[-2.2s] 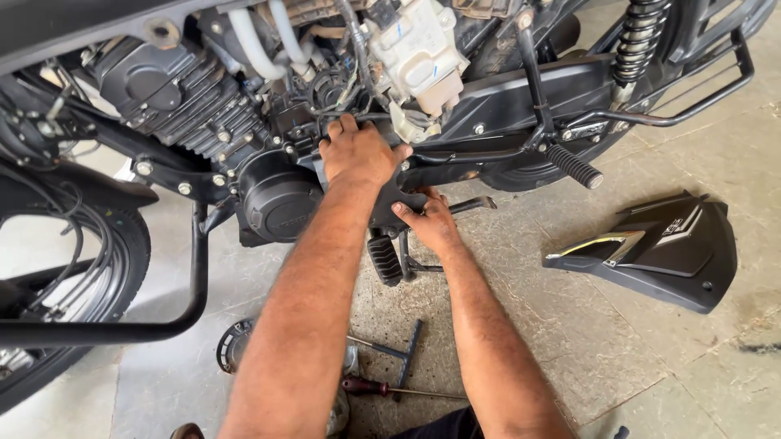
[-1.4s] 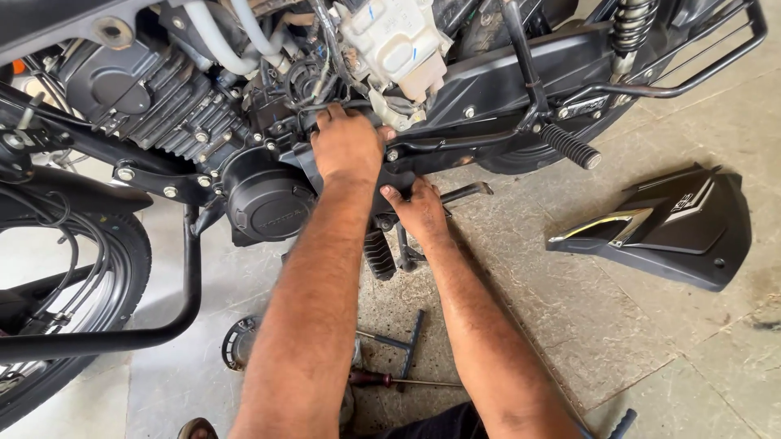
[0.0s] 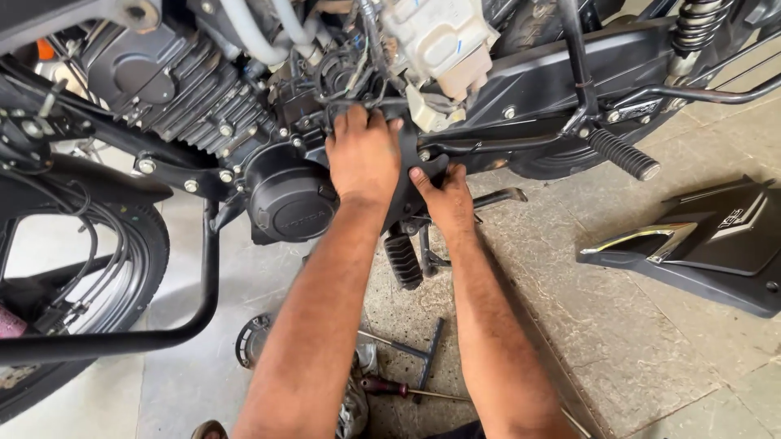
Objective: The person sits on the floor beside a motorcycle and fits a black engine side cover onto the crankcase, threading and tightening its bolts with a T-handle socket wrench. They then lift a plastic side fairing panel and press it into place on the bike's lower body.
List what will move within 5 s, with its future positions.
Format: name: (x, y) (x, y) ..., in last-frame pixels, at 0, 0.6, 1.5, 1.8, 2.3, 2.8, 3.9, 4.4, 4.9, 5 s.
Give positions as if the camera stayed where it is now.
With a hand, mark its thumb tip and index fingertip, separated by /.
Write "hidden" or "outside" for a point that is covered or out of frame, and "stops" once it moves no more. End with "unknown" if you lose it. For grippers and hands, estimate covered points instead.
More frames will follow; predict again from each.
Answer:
black engine side cover: (400, 171) (366, 160) (359, 163) (361, 157) (361, 152) (365, 150) (347, 173) (340, 173) (344, 183) (348, 187)
left hand: (399, 127)/(376, 122) (337, 187)/(291, 136) (329, 165)/(283, 139) (337, 169)/(280, 134) (342, 180)/(290, 133) (342, 182)/(293, 133) (345, 194)/(295, 133) (340, 192)/(294, 131) (328, 175)/(302, 130) (328, 171)/(302, 127)
right hand: (411, 173)/(438, 171) (383, 227)/(443, 152) (362, 211)/(432, 154) (365, 211)/(433, 153) (366, 202)/(427, 146) (379, 185)/(429, 154) (356, 125)/(358, 127) (357, 117)/(363, 130) (351, 126)/(364, 144) (349, 129)/(358, 145)

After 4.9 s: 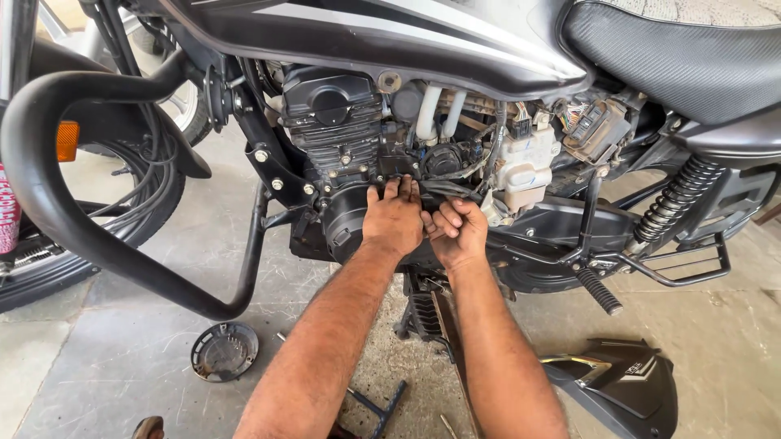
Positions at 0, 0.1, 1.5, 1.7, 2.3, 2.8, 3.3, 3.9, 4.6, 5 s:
black engine side cover: (427, 234) (429, 238) (439, 224) (441, 223) (441, 223) (442, 223) (434, 225) (432, 224) (445, 215) (449, 217)
left hand: (418, 223)/(413, 183) (420, 221)/(414, 181) (419, 228)/(417, 173) (420, 226)/(420, 173) (430, 223)/(421, 179) (426, 225)/(419, 179) (425, 223)/(414, 175) (417, 218)/(415, 178) (421, 218)/(419, 174) (451, 208)/(430, 175)
right hand: (460, 198)/(463, 214) (465, 200)/(463, 213) (440, 255)/(462, 248) (439, 256)/(463, 248) (450, 257)/(467, 256) (444, 238)/(472, 229) (438, 218)/(469, 218) (431, 221)/(472, 217) (413, 233)/(482, 222) (416, 233)/(485, 225)

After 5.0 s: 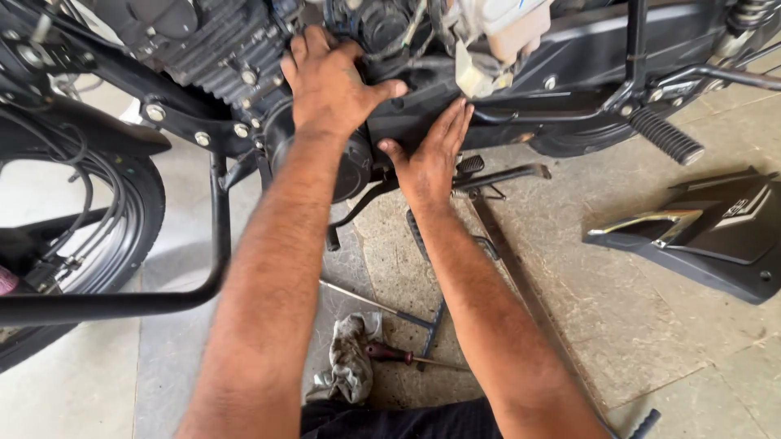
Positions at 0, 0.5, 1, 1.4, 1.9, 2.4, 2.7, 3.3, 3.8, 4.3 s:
black engine side cover: (408, 110) (409, 106) (405, 114) (405, 111) (399, 113) (388, 102) (392, 104) (404, 123) (406, 138) (400, 131)
left hand: (400, 98)/(358, 61) (381, 90)/(364, 70) (342, 68)/(353, 60) (355, 77)/(359, 63) (359, 90)/(350, 64) (366, 129)/(342, 66) (371, 122)/(348, 77) (380, 121)/(347, 92) (372, 122)/(340, 93) (370, 110)/(344, 109)
right hand: (377, 145)/(462, 101) (380, 145)/(460, 101) (381, 152)/(454, 103) (382, 154)/(446, 101) (368, 148)/(451, 100) (356, 141)/(451, 91) (360, 144)/(449, 85) (370, 143)/(457, 95) (426, 159)/(449, 135) (438, 146)/(455, 151)

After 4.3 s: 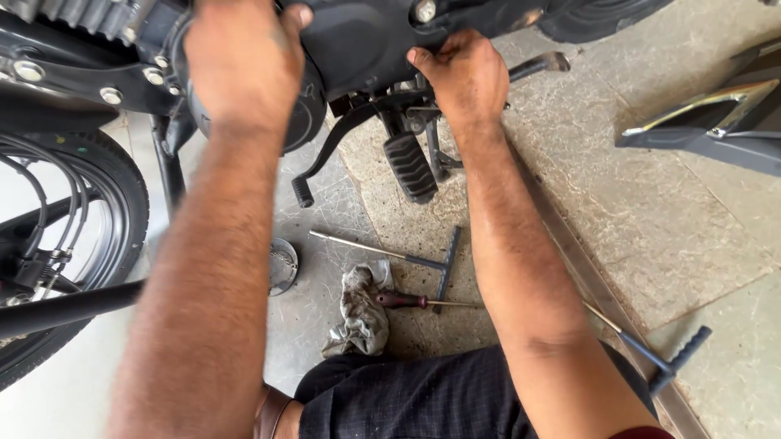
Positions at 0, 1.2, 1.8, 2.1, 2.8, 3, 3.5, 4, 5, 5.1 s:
black engine side cover: (356, 39) (315, 38) (271, 45) (268, 35) (268, 42) (260, 44) (270, 37) (266, 35) (290, 41) (287, 39)
left hand: (304, 11)/(273, 17) (276, 64)/(177, 17) (263, 62)/(169, 16) (257, 61)/(167, 17) (248, 64)/(174, 18) (271, 70)/(175, 14) (269, 64)/(175, 11) (260, 57)/(167, 10) (268, 59)/(185, 9) (263, 50)/(192, 13)
right hand: (413, 54)/(437, 56) (316, 23)/outside (294, 20)/outside outside outside (242, 13)/outside outside outside (299, 54)/outside (291, 50)/outside

